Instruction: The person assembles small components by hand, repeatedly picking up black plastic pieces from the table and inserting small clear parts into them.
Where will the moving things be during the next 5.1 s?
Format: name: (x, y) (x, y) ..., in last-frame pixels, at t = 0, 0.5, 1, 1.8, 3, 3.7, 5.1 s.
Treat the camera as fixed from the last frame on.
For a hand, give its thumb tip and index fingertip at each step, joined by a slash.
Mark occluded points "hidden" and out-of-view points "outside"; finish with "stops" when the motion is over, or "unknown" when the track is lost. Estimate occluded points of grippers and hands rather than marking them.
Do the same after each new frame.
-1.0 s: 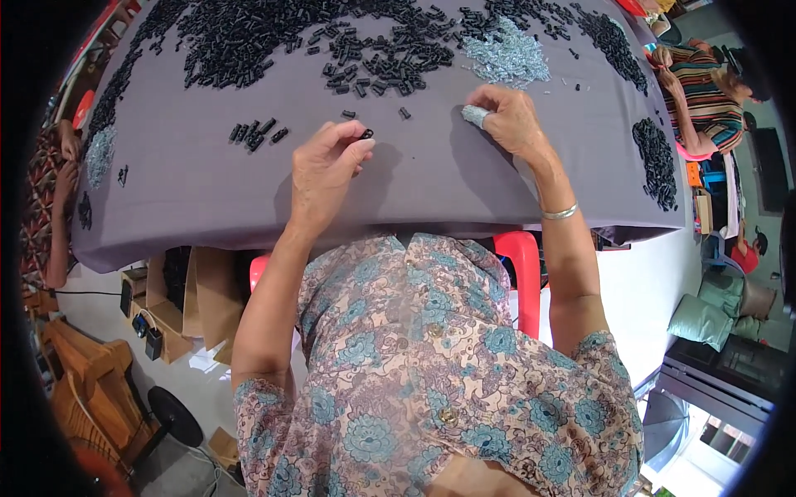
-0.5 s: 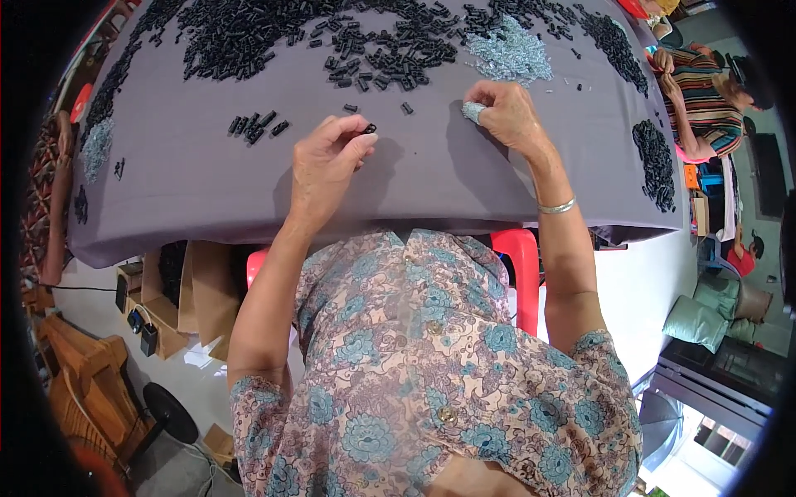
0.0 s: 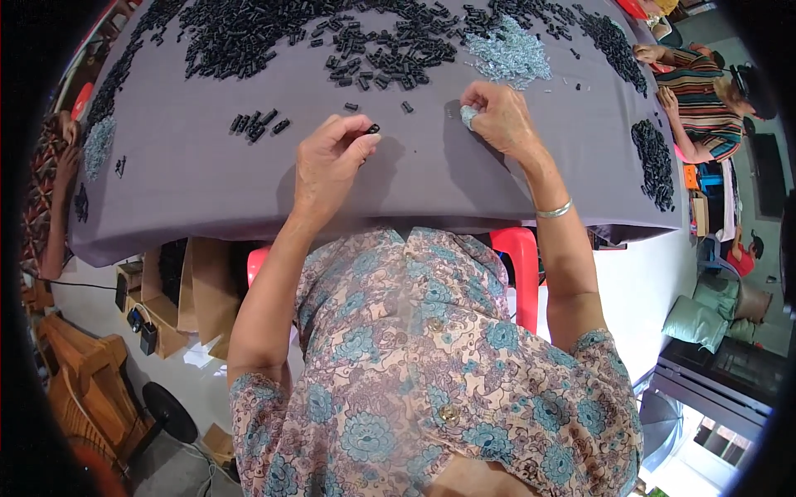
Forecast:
black plastic tube piece: (372, 128) (374, 128) (368, 124) (351, 112) (370, 121) (374, 126) (380, 130)
small black plastic insert: (407, 107) (407, 107) (407, 107) (407, 107) (391, 110) (382, 123) (389, 125)
small clear part: hidden (440, 101) (371, 120) hidden hidden hidden hidden
left hand: (372, 137)/(371, 128) (373, 137)/(371, 128) (369, 134)/(370, 123) (353, 122)/(352, 111) (368, 130)/(369, 118) (378, 136)/(376, 122) (378, 139)/(382, 128)
right hand: (472, 112)/(469, 105) (451, 110)/(443, 102) (377, 116)/(376, 110) (412, 103)/(402, 92) (394, 113)/(397, 111) (396, 126)/(388, 113) (399, 131)/(390, 117)

